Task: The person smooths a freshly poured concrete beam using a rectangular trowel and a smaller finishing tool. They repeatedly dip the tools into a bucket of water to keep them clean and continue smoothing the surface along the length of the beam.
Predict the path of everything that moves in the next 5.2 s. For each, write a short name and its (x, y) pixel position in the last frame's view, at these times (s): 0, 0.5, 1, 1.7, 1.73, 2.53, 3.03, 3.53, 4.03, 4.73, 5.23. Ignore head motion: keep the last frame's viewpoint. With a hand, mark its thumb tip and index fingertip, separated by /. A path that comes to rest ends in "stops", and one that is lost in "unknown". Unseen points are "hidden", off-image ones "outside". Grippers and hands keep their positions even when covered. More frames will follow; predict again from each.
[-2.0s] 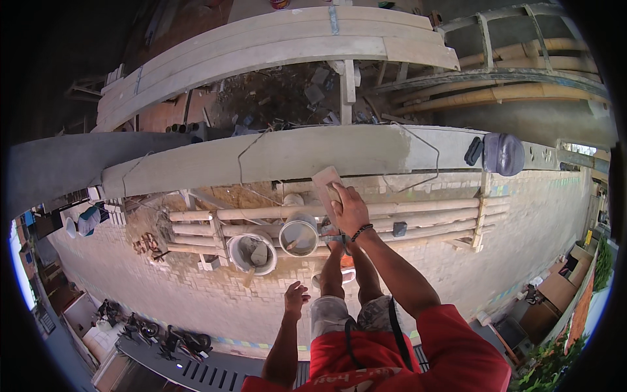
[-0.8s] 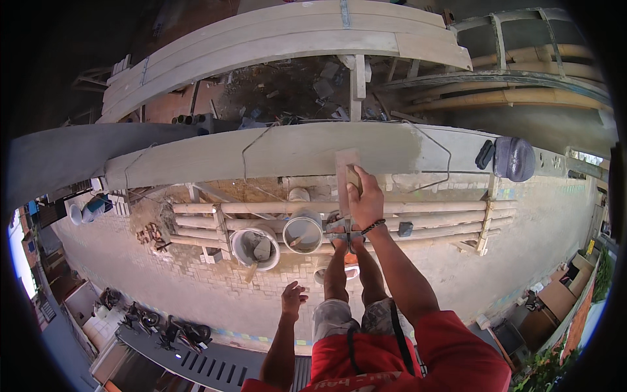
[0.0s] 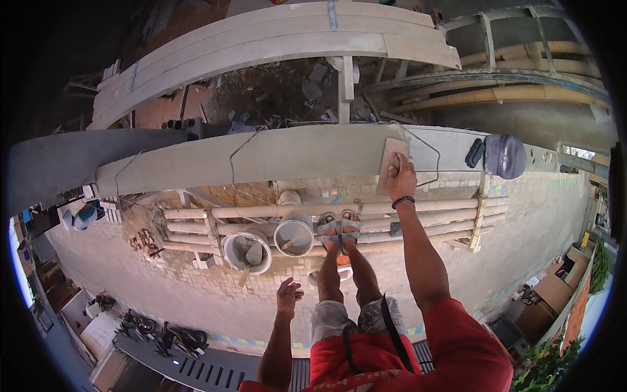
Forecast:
rectangular wooden trowel: (393, 167) (389, 162) (369, 152) (393, 155) (382, 155) (285, 152) (362, 150) (279, 148) (394, 143) (403, 138) (385, 170)
left hand: (293, 284)/(292, 279) (298, 289)/(297, 283) (299, 295)/(298, 291) unknown
right hand: (387, 169)/(394, 153) (383, 163)/(391, 147) (364, 157)/(373, 142) (381, 154)/(390, 141) (381, 155)/(390, 143) (277, 156)/(281, 136) (358, 151)/(362, 128) (271, 147)/(280, 132) (384, 139)/(391, 121) (402, 144)/(404, 122) (386, 176)/(394, 159)

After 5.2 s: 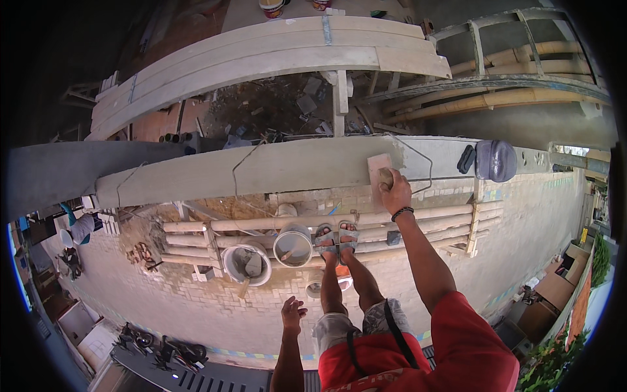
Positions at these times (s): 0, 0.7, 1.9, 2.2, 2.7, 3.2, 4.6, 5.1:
rectangular wooden trowel: (381, 179) (373, 182) (346, 166) (315, 160) (397, 184) (340, 225) (296, 273) (271, 302)
left hand: (294, 301)/(293, 296) (291, 296)/(290, 291) (295, 306)/(293, 301) (300, 308)/(298, 304) (303, 299)/(303, 294) (306, 268)/(304, 260) (288, 285)/(286, 272) (268, 305)/(267, 299)
right hand: (381, 186)/(389, 169) (372, 185)/(382, 170) (346, 165)/(358, 152) (314, 159)/(325, 151) (397, 169)/(398, 162) (357, 218)/(340, 215) (357, 261)/(350, 264) (392, 239)/(389, 239)

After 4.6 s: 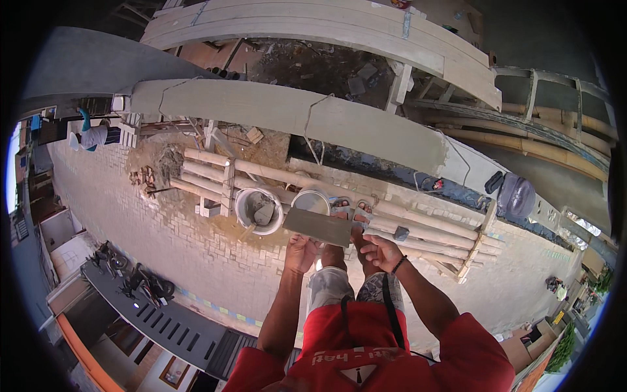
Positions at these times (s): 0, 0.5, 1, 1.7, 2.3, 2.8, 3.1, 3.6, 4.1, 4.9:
rectangular wooden trowel: (318, 226) (277, 251) (291, 252) (271, 234) (259, 217) (263, 219) (263, 216) (268, 218) (275, 216) hidden
left hand: (306, 236)/(307, 223) (271, 255)/(272, 249) (286, 255)/(284, 250) (269, 238)/(258, 236) (255, 219)/(248, 215) (258, 222)/(255, 215) (259, 222)/(257, 214) (264, 214)/(256, 205) (311, 182)/(306, 184) (329, 181)/(336, 165)
right hand: (373, 236)/(365, 238) (408, 229)/(403, 228) (418, 241)/(415, 238) (423, 239)/(421, 236) (405, 205)/(405, 200) (401, 200)/(401, 193) (405, 207)/(404, 199) (411, 199)/(412, 198) (418, 203)/(420, 208) (389, 237)/(407, 231)

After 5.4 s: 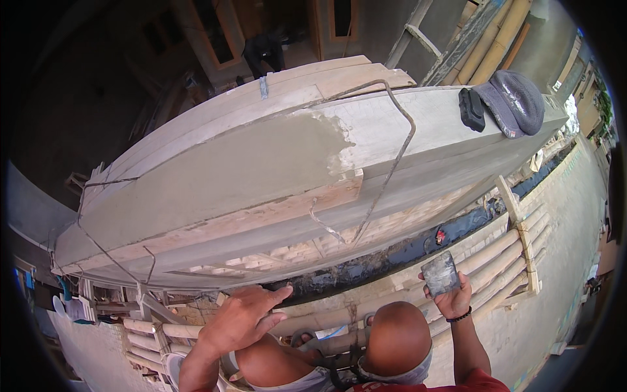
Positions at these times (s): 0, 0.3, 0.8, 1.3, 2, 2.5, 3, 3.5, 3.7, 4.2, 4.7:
small dark finishing block: (441, 274) (441, 237) (378, 259) (348, 285) (402, 278) (409, 269) (417, 258) (322, 286) (306, 238) (284, 229) (351, 269)
bent steel rod clamp: (402, 152) (402, 152) (402, 152) (402, 152) (402, 152) (394, 143) (325, 147) (306, 155) stops
left hand: (283, 320)/(287, 290) (338, 311)/(345, 281) (336, 312)/(334, 281) (341, 295)/(336, 271) (375, 303)/(397, 274) (426, 139)/(426, 110) (338, 128)/(326, 102) (188, 213)/(183, 196) (195, 240)/(186, 222) (169, 264)/(159, 252) (185, 283)/(175, 272)
right hand: (463, 270)/(435, 264) (469, 226)/(431, 218) (387, 286)/(383, 252) (369, 299)/(357, 269) (420, 283)/(384, 267) (433, 272)/(401, 255) (439, 266)/(413, 240) (349, 289)/(331, 258) (354, 229)/(327, 223) (341, 201)/(318, 203) (443, 247)/(350, 223)

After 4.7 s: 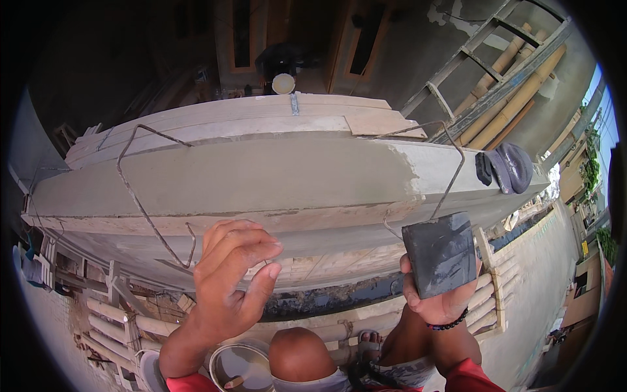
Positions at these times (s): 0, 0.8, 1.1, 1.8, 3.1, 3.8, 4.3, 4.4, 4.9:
small dark finishing block: (440, 254) (417, 164) (426, 171) (411, 153) (241, 367) (230, 378) (322, 308) (375, 294) (460, 176)
bent steel rod clamp: (457, 174) (433, 167) (423, 166) (429, 176) (425, 167) stops
left hand: (274, 268)/(273, 254) (429, 145)/(410, 136) (417, 147)/(401, 136) (422, 150)/(413, 130) (178, 355)/(168, 345) (166, 359)/(157, 348) (259, 352)/(237, 322) (288, 337)/(268, 310) (440, 119)/(425, 94)
right hand: (482, 246)/(426, 228) (418, 176)/(409, 149) (427, 183)/(416, 160) (415, 175)/(404, 150) (264, 366)/(237, 364) (250, 382)/(224, 378) (336, 319)/(312, 298) (384, 307)/(364, 286) (474, 192)/(459, 151)

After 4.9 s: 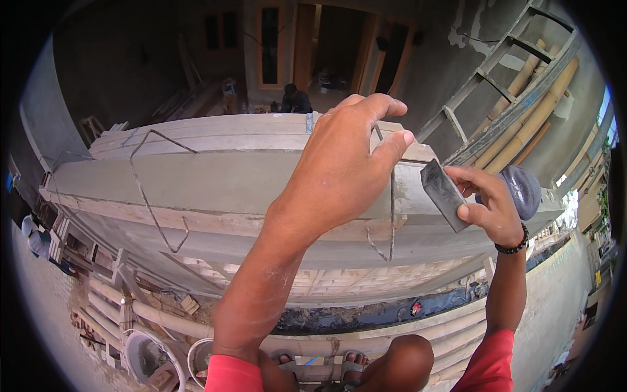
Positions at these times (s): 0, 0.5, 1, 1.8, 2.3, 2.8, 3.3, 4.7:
small dark finishing block: (445, 196) (404, 307) (403, 150) (417, 196) (392, 191) (412, 174) (428, 185) (416, 163)
left hand: (401, 132)/(392, 109) (397, 156)/(394, 136) (367, 142)/(364, 122) (362, 155)/(358, 134) (371, 164)/(366, 142) (337, 201)/(336, 162) (329, 228)/(345, 165) (332, 224)/(331, 159)
right hand: (457, 213)/(447, 171) (411, 314)/(412, 290) (401, 166)/(404, 142) (417, 210)/(407, 183) (407, 206)/(397, 179) (419, 197)/(409, 174) (424, 202)/(414, 180) (411, 178)/(410, 157)

